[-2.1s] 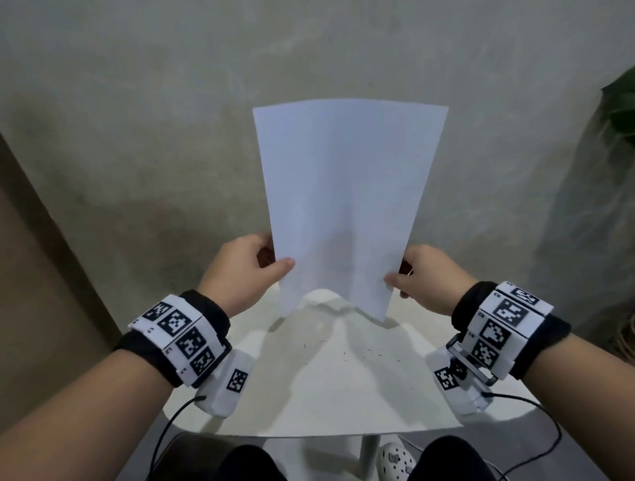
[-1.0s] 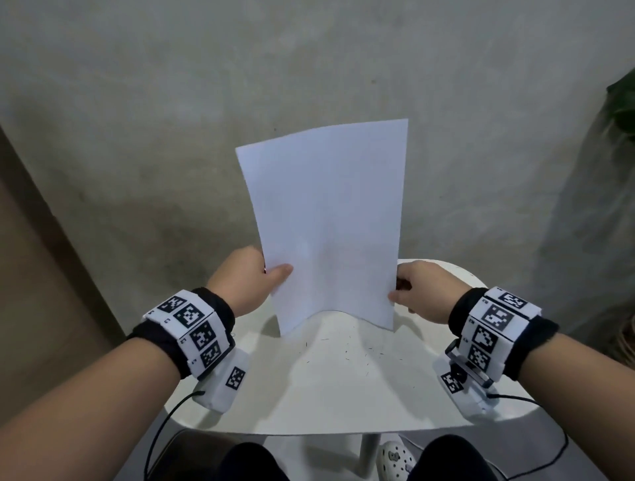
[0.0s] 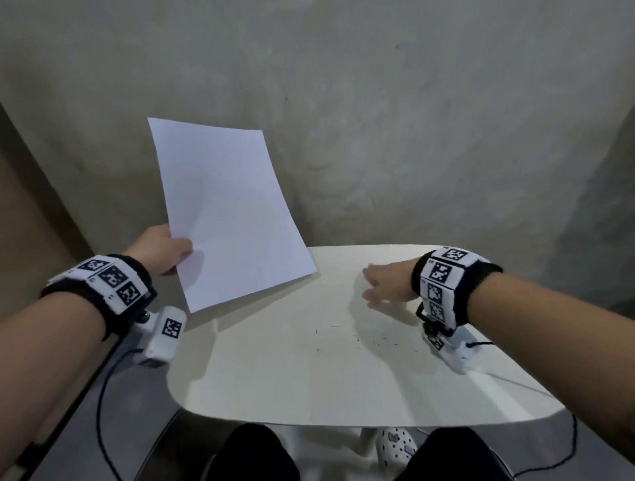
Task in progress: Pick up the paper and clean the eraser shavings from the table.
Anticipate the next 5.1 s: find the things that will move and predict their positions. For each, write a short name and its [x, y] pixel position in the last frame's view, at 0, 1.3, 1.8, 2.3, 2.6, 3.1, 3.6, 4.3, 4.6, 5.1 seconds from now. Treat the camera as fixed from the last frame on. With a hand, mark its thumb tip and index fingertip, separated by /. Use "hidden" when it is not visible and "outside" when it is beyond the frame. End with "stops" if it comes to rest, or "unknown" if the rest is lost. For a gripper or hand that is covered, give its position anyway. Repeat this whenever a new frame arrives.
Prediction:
white sheet of paper: [230, 213] [258, 243] [277, 259] [286, 267] [289, 278] [305, 269] [294, 271] stops
pile of eraser shavings: [355, 339] hidden [340, 341] [337, 340] [336, 340] [329, 343] [351, 340] stops
left hand: [185, 251]/[188, 253] [205, 215]/[218, 213] [225, 229]/[234, 225] [238, 239]/[245, 238] [240, 252]/[245, 234] [288, 303]/[294, 259] [279, 299]/[276, 253] [268, 406]/[261, 326] [354, 414]/[330, 338] [322, 440]/[321, 340]
right hand: [362, 292]/[367, 276] [279, 320]/[285, 307] [344, 326]/[332, 298] [327, 348]/[316, 332] [372, 348]/[356, 318] [350, 357]/[346, 313] [397, 328]/[399, 283] [424, 380]/[437, 332] [357, 401]/[390, 377] [342, 425]/[352, 373]

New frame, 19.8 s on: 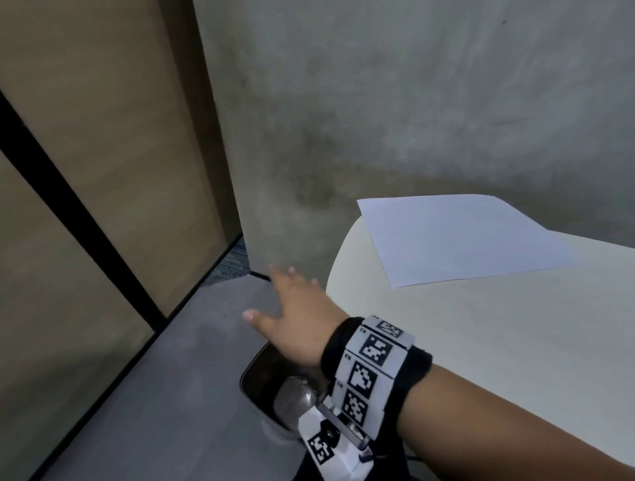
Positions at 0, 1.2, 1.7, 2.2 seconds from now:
white sheet of paper: [456, 237] hidden hidden [504, 303]

